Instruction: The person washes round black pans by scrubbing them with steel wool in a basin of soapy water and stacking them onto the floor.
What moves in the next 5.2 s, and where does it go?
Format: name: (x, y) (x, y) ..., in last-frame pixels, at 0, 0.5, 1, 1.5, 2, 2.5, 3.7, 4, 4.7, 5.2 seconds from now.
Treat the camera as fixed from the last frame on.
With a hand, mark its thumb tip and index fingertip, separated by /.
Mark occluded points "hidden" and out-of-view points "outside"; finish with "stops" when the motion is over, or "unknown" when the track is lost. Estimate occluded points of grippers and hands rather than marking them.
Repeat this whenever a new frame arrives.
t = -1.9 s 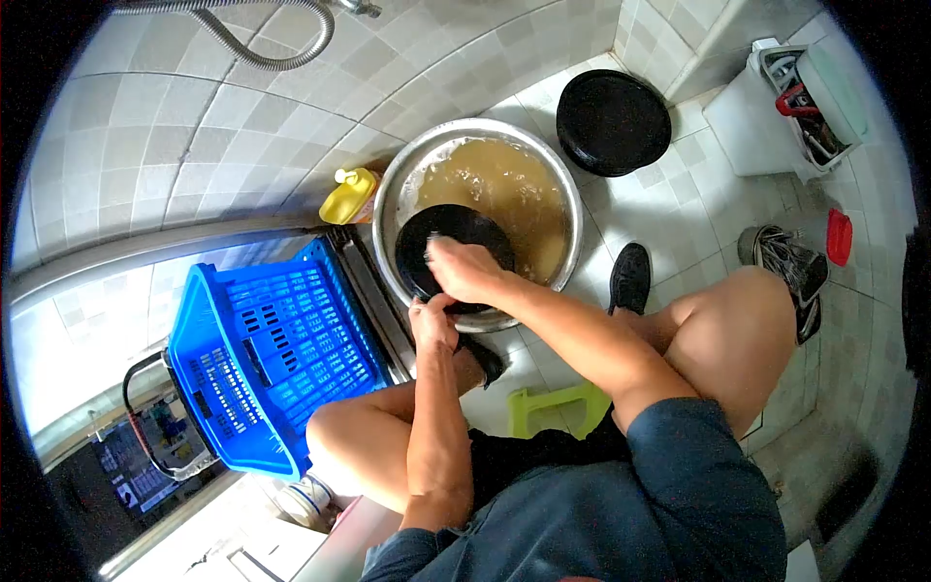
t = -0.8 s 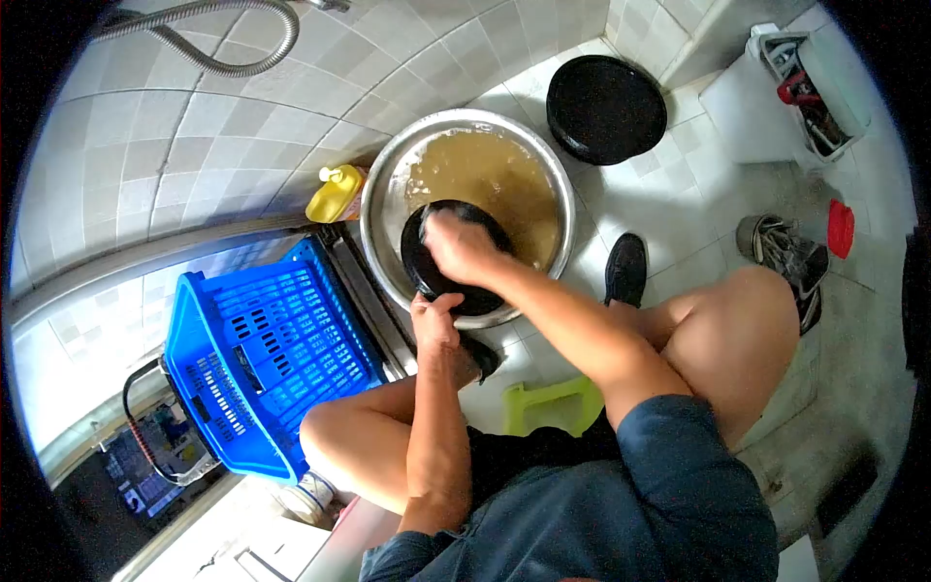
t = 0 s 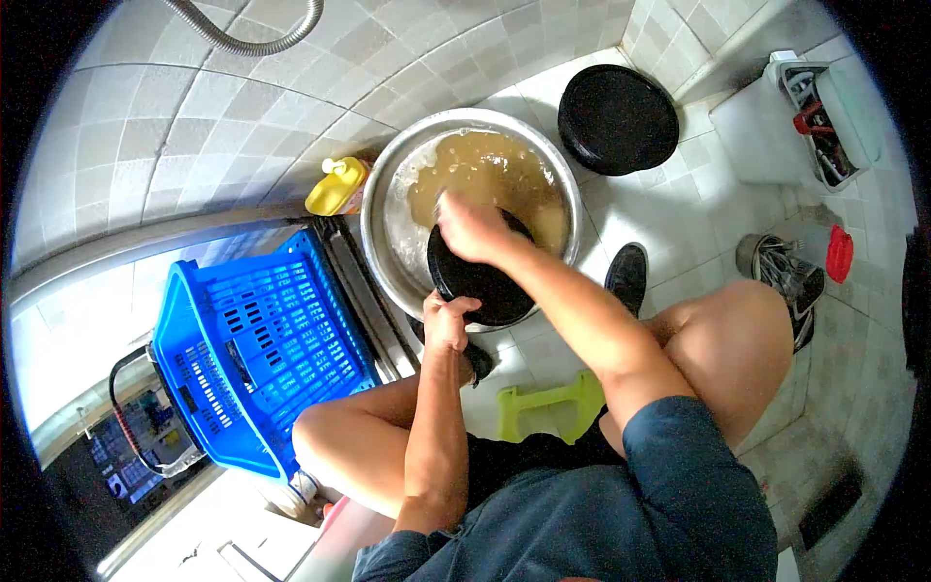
round black pan: (483, 268) (476, 259) (446, 250) (464, 257) (463, 250) (405, 231) (391, 253) (407, 251) (498, 230) (626, 113)
steel wool scrubber: (441, 204) (507, 229) (510, 253) (515, 267) (518, 249) (511, 270) hidden hidden hidden hidden
left hand: (474, 303)/(469, 281) (463, 301)/(453, 275) (443, 276)/(434, 267) (467, 262)/(465, 258) (459, 252)/(463, 250) (380, 245)/(378, 237) (307, 289)/(305, 279) (279, 258)/(293, 238) (307, 253)/(309, 249) (316, 253)/(312, 253)
right hand: (447, 218)/(450, 213) (491, 190)/(496, 194) (508, 245)/(513, 248) (508, 242)/(518, 247) (513, 230)/(517, 239) (507, 252)/(511, 256) (411, 253)/(403, 229) (405, 251)/(403, 232) (483, 214)/(487, 206) (626, 110)/(640, 96)

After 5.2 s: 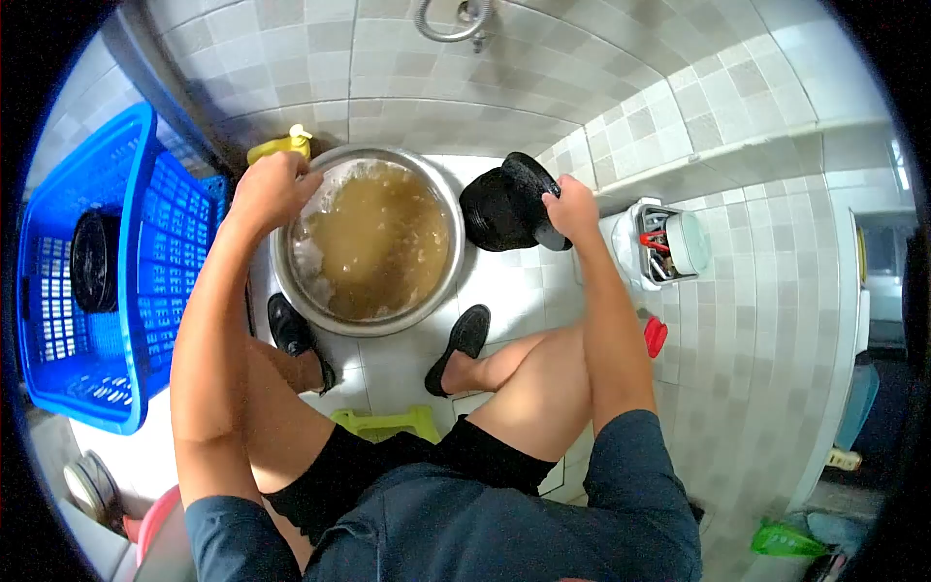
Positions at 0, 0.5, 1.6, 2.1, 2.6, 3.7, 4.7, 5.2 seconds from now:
round black pan: (535, 201) (515, 204) stops
round black pan: hidden hidden hidden hidden hidden (344, 267) (378, 262) (357, 255)
steel wool scrubber: hidden hidden hidden hidden hidden (377, 272) (369, 228) (368, 282)
left hand: (317, 177)/(300, 178) (323, 176)/(308, 175) (323, 220)/(306, 222) (339, 260)/(328, 262) (336, 280)/(329, 283) (335, 276)/(330, 279) (365, 273)/(364, 258) (351, 269)/(352, 265)
right hand: (546, 196)/(557, 191) (527, 212)/(528, 211) (451, 227)/(451, 230) (367, 286)/(361, 276) (388, 272)/(392, 268) (381, 276)/(371, 260) (375, 229)/(376, 222) (378, 283)/(378, 282)

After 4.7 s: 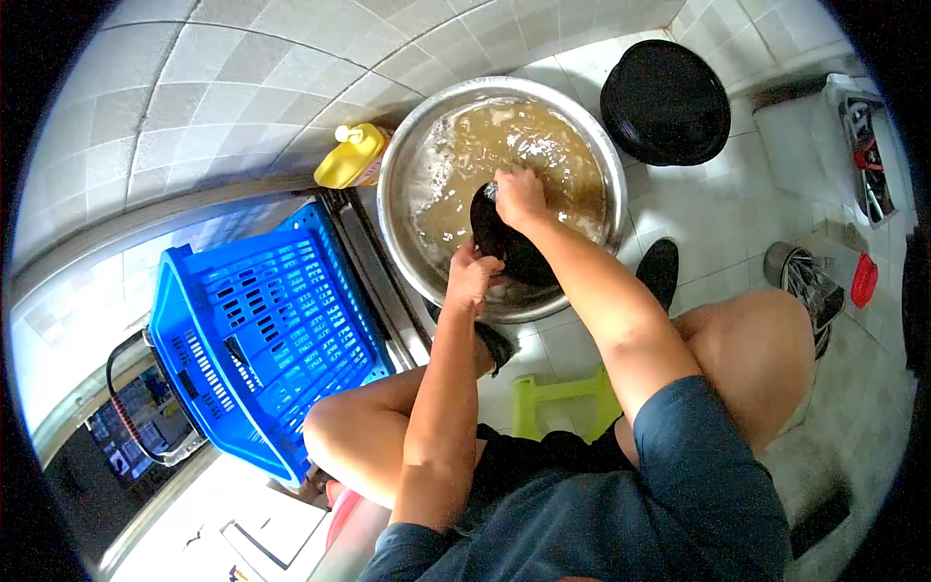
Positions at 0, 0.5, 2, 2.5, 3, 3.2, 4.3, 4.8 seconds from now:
round black pan: (512, 240) (487, 233) (490, 264) (504, 266) (509, 267) (489, 257) (469, 231) (505, 278)
steel wool scrubber: (493, 191) (509, 265) (491, 216) (493, 212) (500, 210) (518, 237) (479, 288) (548, 213)
left hand: (498, 262)/(495, 238) (484, 254)/(485, 246) (478, 302)/(466, 288) (493, 302)/(484, 283) (496, 302)/(489, 281) (481, 297)/(469, 281) (459, 272)/(471, 261) (510, 329)/(492, 320)
right hand: (501, 189)/(498, 181) (520, 265)/(522, 260) (497, 220)/(491, 216) (501, 216)/(497, 212) (512, 214)/(504, 210) (530, 239)/(529, 238) (487, 285)/(481, 277) (564, 203)/(556, 196)

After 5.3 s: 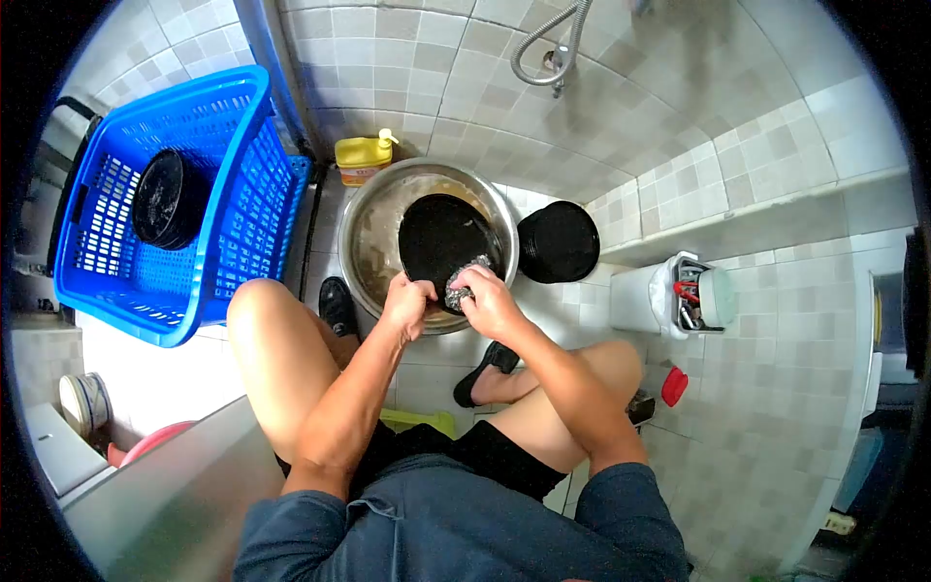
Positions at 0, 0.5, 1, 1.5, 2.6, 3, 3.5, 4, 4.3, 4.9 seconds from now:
round black pan: (448, 249) (455, 249) (472, 259) (448, 248) (475, 268) (455, 256) (479, 277) (432, 238) (447, 245) (467, 276)
steel wool scrubber: (461, 287) (443, 253) (450, 235) (476, 271) (454, 238) (458, 258) (483, 231) (444, 281) (493, 247) (446, 239)
left hand: (436, 293)/(436, 278) (440, 295)/(441, 280) (451, 297)/(451, 283) (437, 290)/(435, 278) (452, 302)/(455, 285) (438, 294)/(440, 278) (457, 308)/(458, 288) (425, 282)/(421, 263) (436, 285)/(420, 278) (453, 302)/(454, 297)
right hand: (467, 294)/(460, 285) (454, 275)/(443, 265) (457, 254)/(446, 244) (487, 273)/(482, 271) (460, 258)/(448, 247) (464, 281)/(450, 273) (483, 248)/(475, 238) (450, 291)/(443, 284) (484, 267)/(483, 264) (450, 263)/(436, 245)

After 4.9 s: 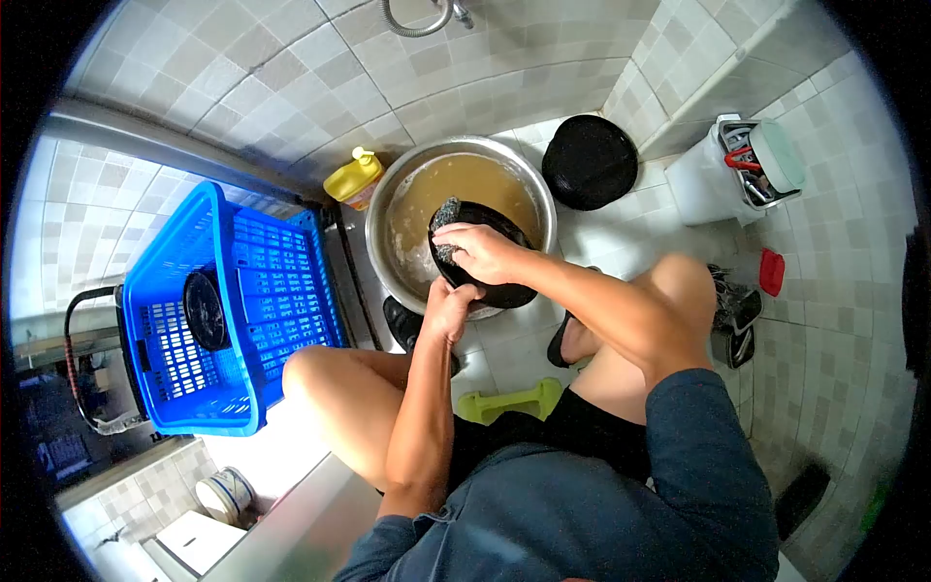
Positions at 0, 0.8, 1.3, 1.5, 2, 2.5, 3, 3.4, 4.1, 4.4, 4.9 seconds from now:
round black pan: (483, 255) (440, 229) (465, 239) (454, 236) (498, 250) (440, 239) (468, 238) (489, 248) (443, 229) (455, 232) (454, 226)
steel wool scrubber: (444, 228) (482, 245) (453, 216) (470, 233) (461, 202) (483, 251) (501, 200) (442, 226) (479, 253) (500, 191) (462, 241)
left hand: (480, 288)/(480, 281) (445, 276)/(436, 253) (456, 288)/(450, 265) (446, 278)/(440, 280) (479, 291)/(474, 273) (450, 277)/(435, 278) (468, 283)/(450, 281) (479, 286)/(479, 273) (442, 271)/(433, 264) (444, 282)/(434, 277) (449, 275)/(440, 264)
right hand: (460, 250)/(438, 239) (487, 257)/(479, 255) (469, 247)/(452, 237) (484, 267)/(472, 261) (474, 229)/(454, 218) (491, 280)/(481, 273) (505, 226)/(495, 210) (456, 249)/(436, 235) (484, 273)/(480, 267) (504, 219)/(498, 210) (479, 268)/(457, 259)

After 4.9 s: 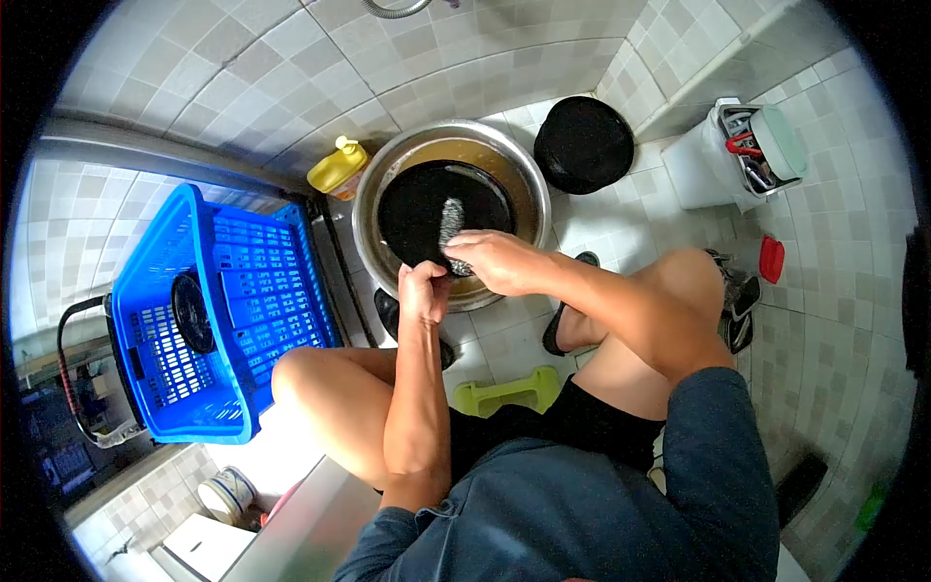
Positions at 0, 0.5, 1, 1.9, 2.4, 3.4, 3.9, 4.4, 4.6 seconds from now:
round black pan: (444, 217) (475, 229) (492, 246) (466, 233) (447, 233) (421, 231) (417, 205) (408, 211) (421, 216)
steel wool scrubber: (452, 233) (443, 232) (457, 231) (493, 172) (490, 208) (483, 227) (477, 220) (502, 196) (517, 211)
left hand: (439, 268)/(430, 258) (453, 273)/(456, 252) (472, 274)/(473, 257) (453, 259)/(446, 255) (444, 238)/(448, 234) (427, 235)/(422, 235) (401, 198)/(387, 203) (352, 206)/(360, 216) (364, 226)/(380, 228)
right hand: (471, 262)/(447, 252) (471, 263)/(448, 259) (476, 253)/(455, 249) (501, 173)/(491, 163) (498, 205)/(489, 196) (499, 226)/(490, 218) (500, 230)/(496, 231) (514, 199)/(515, 198) (518, 196)/(527, 194)

